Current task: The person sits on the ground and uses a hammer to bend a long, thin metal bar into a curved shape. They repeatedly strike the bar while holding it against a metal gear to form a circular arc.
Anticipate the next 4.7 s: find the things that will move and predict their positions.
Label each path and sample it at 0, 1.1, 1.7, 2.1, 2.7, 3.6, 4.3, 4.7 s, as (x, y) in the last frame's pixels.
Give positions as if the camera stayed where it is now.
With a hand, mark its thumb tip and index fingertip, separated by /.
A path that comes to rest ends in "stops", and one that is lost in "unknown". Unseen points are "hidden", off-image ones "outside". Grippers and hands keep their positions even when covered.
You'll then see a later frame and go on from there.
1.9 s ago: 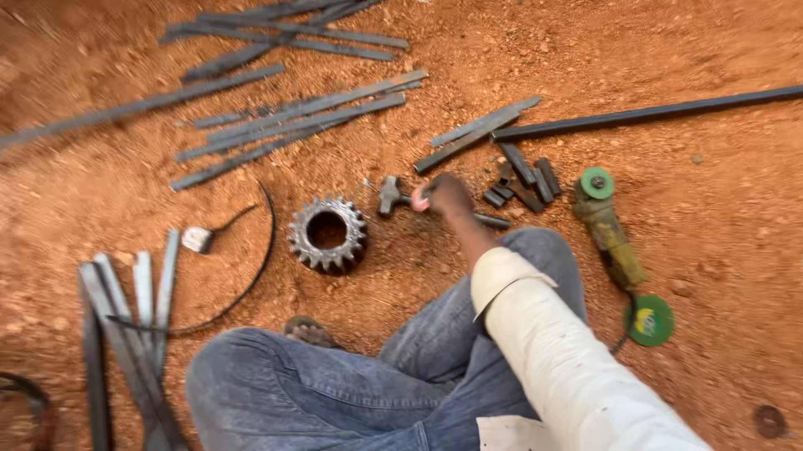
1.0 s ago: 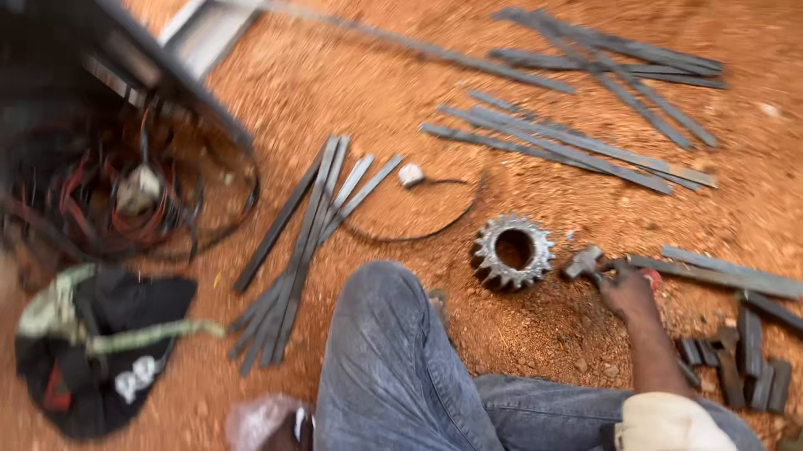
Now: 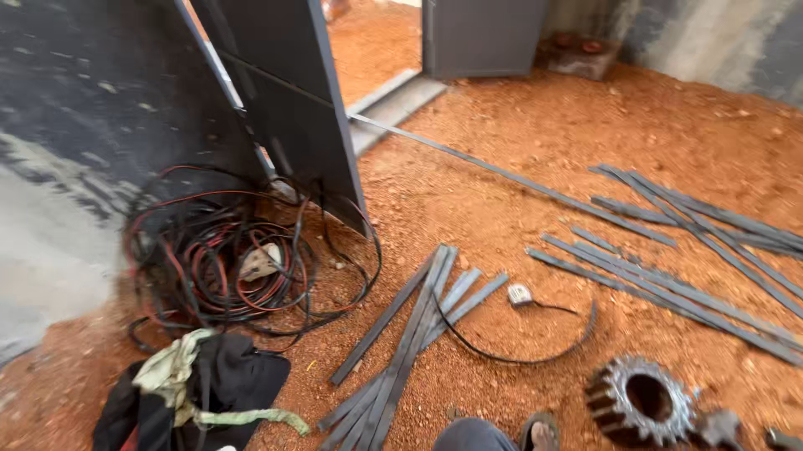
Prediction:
long flat steel bar: (404, 345) (404, 345) (377, 316) (401, 304) (419, 266) (471, 366) (494, 360) (684, 285)
left hand: (330, 429)/(324, 433) outside (349, 386)/(332, 375) (350, 375)/(342, 374) (342, 355)/(326, 362) (371, 434)/(349, 429) (379, 420)/(363, 406) (572, 325)/(544, 317)
right hand: (683, 386)/(696, 383) outside/(663, 434) (642, 439)/(646, 429) outside/(698, 450) outside outside outside (648, 444)/(660, 449)

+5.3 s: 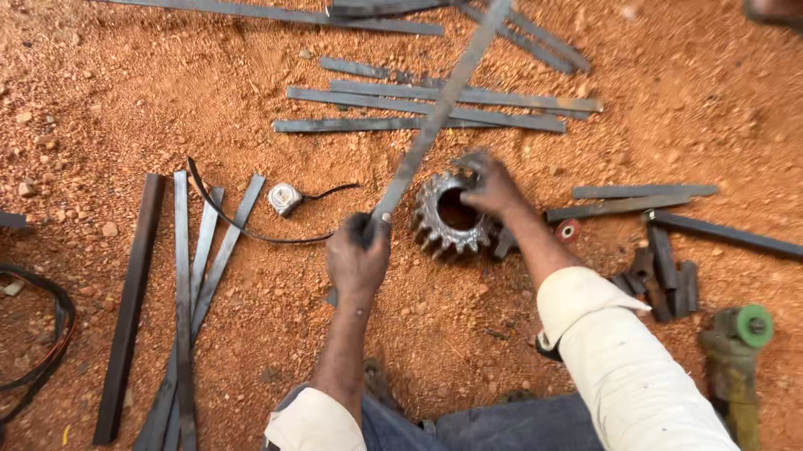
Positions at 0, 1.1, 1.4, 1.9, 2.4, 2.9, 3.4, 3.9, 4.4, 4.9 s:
long flat steel bar: (420, 144) (522, 189) (523, 181) (498, 181) (482, 189) (458, 214) (479, 205) (513, 182) (511, 198) (498, 198)
metal-handled hammer: (512, 241) (562, 279) (550, 282) (573, 286) (542, 251) (552, 237) (528, 263) (530, 274) stops
steel gear: (454, 214) (480, 236) stops
left hand: (384, 219)/(372, 220) (498, 233)/(526, 243) (507, 218)/(535, 226) (464, 266)/(449, 270) (457, 281)/(448, 286) (446, 302)/(436, 315) (467, 264)/(464, 251) (499, 218)/(523, 212) (498, 213)/(524, 219) (494, 222)/(511, 215)
right hand: (462, 198)/(462, 161) (573, 306)/(585, 300) (551, 292)/(544, 283) (551, 339)/(556, 329) (554, 316)/(565, 304) (568, 294)/(571, 283) (534, 325)/(547, 313) (532, 335)/(548, 321) stops

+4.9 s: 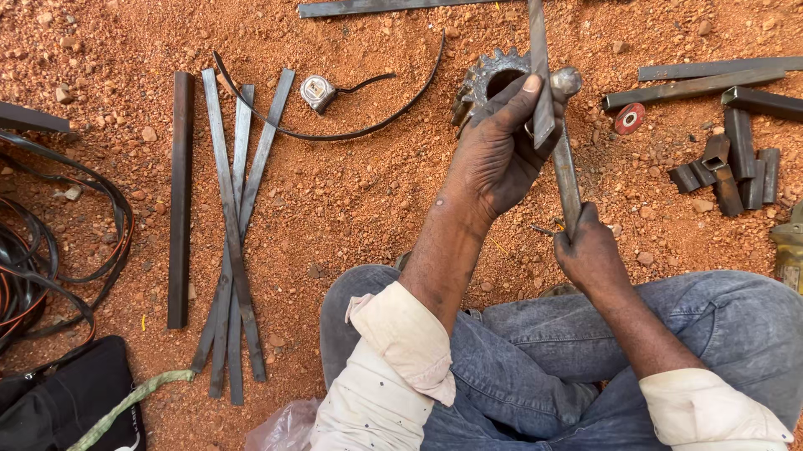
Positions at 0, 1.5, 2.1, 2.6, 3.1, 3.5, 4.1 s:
long flat steel bar: (538, 50) (479, 104) (373, 122) (358, 144) (383, 161) (404, 149) (436, 132)
metal-handled hammer: (565, 169) (580, 165) (586, 156) (616, 131) (547, 176) (549, 172) (613, 126)
left hand: (531, 79)/(552, 75) (425, 127)/(404, 136) (344, 129)/(304, 132) (334, 153)/(295, 165) (360, 164)/(325, 177) (383, 151)/(344, 166) (423, 136)/(386, 156)
right hand: (559, 234)/(578, 219) (564, 232)/(569, 226) (570, 220)/(567, 218) (585, 200)/(593, 199) (556, 228)/(561, 220) (557, 221)/(562, 224) (569, 208)/(576, 211)

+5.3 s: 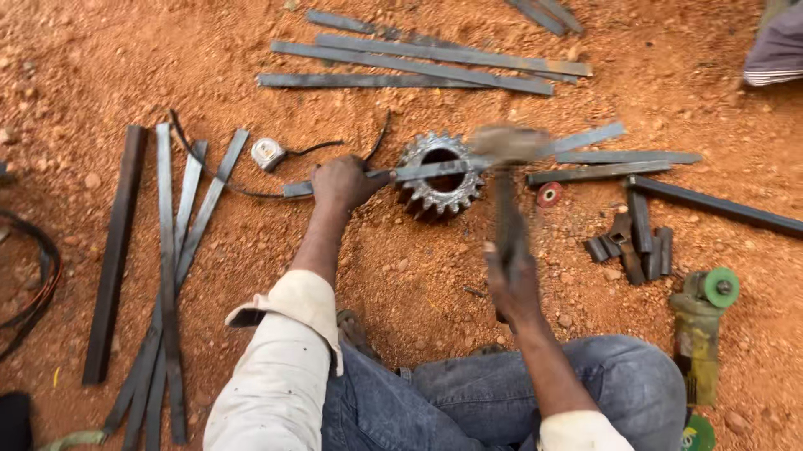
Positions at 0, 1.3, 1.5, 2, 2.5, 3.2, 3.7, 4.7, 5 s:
long flat steel bar: (454, 167) (384, 187) (359, 184) (322, 179) (297, 188) (283, 170) (285, 168) (302, 172) (300, 216)
metal-handled hammer: (507, 207) (485, 220) (517, 196) (512, 194) (493, 219) (507, 199) (503, 208) (504, 245) (514, 246)
left hand: (393, 181)/(361, 184) (337, 189)/(297, 185) (317, 191)/(274, 186) (290, 187)/(236, 186) (270, 187)/(214, 180) (249, 172)/(177, 166) (247, 168)/(185, 158) (240, 172)/(244, 166) (267, 202)/(265, 205)
right hand: (488, 246)/(515, 208) (490, 253)/(508, 213) (501, 245)/(523, 206) (502, 239)/(521, 201) (497, 246)/(513, 205) (502, 238)/(520, 201) (499, 244)/(514, 208) (502, 270)/(504, 246) (507, 275)/(519, 253)

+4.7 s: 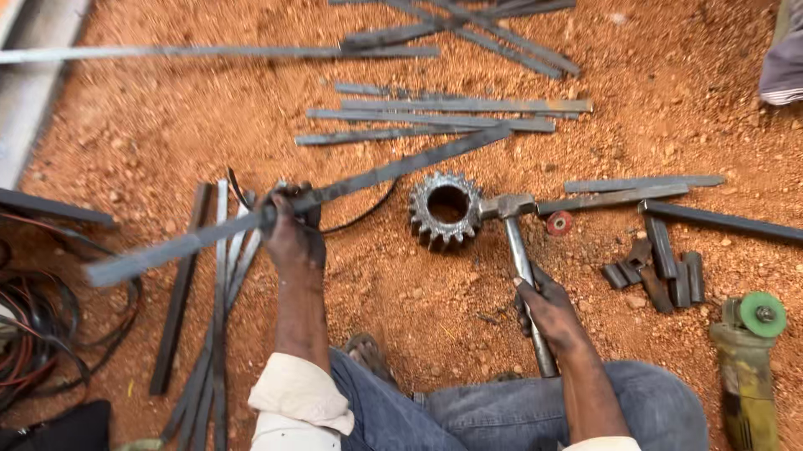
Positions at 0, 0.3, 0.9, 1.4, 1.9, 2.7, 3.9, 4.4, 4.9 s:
long flat steel bar: (329, 193) (334, 236) (314, 224) (332, 223) (360, 225) (394, 221) (446, 221) (459, 220) (474, 213)
metal-handled hammer: (521, 261) (531, 261) (531, 229) (504, 238) (494, 244) (488, 250) (501, 253) (497, 251) (525, 233)
left hand: (278, 193)/(282, 188) (306, 224)/(304, 226) (300, 213)/(301, 212) (313, 209)/(310, 207) (342, 216)/(339, 217) (374, 212)/(370, 210) (416, 216)/(409, 220) (427, 216)/(420, 206) (391, 200)/(383, 194)
right hand: (517, 284)/(523, 263) (523, 290)/(537, 269) (508, 269)/(534, 234) (494, 270)/(509, 247) (495, 277)/(513, 244) (496, 281)/(513, 243) (501, 284)/(514, 257) (497, 293)/(509, 261) (509, 282)/(534, 245)

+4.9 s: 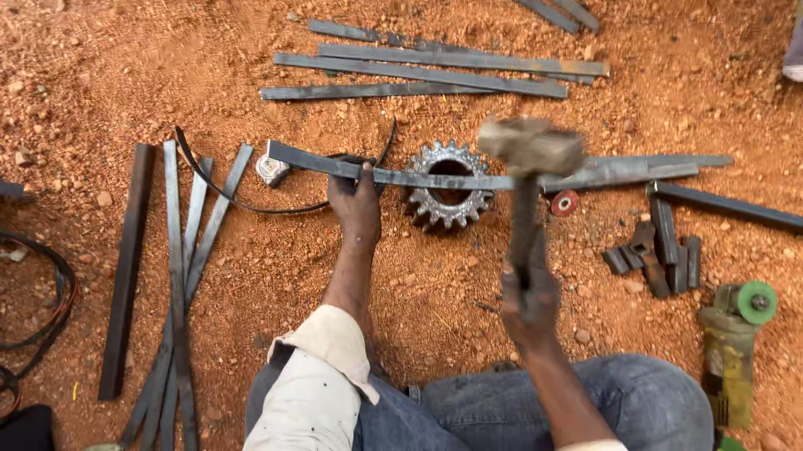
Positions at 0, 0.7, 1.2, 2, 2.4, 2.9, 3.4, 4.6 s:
long flat steel bar: (462, 183) (456, 178) (425, 172) (370, 155) (351, 157) (320, 158) (296, 159) (280, 170)
metal-handled hammer: (524, 213) (499, 208) (501, 204) (496, 200) (496, 206) (505, 197) (516, 207) (496, 231)
left hand: (367, 167)/(358, 160) (363, 165)/(358, 161) (333, 157)/(326, 154) (296, 129)/(287, 124) (283, 123)/(272, 120) (250, 121)/(239, 114) (233, 126)/(225, 116) (215, 126)/(210, 118)
right hand: (505, 267)/(534, 226) (494, 257)/(512, 219) (498, 250)/(518, 212) (498, 242)/(518, 203) (501, 239)/(518, 201) (503, 245)/(524, 206) (509, 254)/(530, 214) (504, 265)/(518, 232)

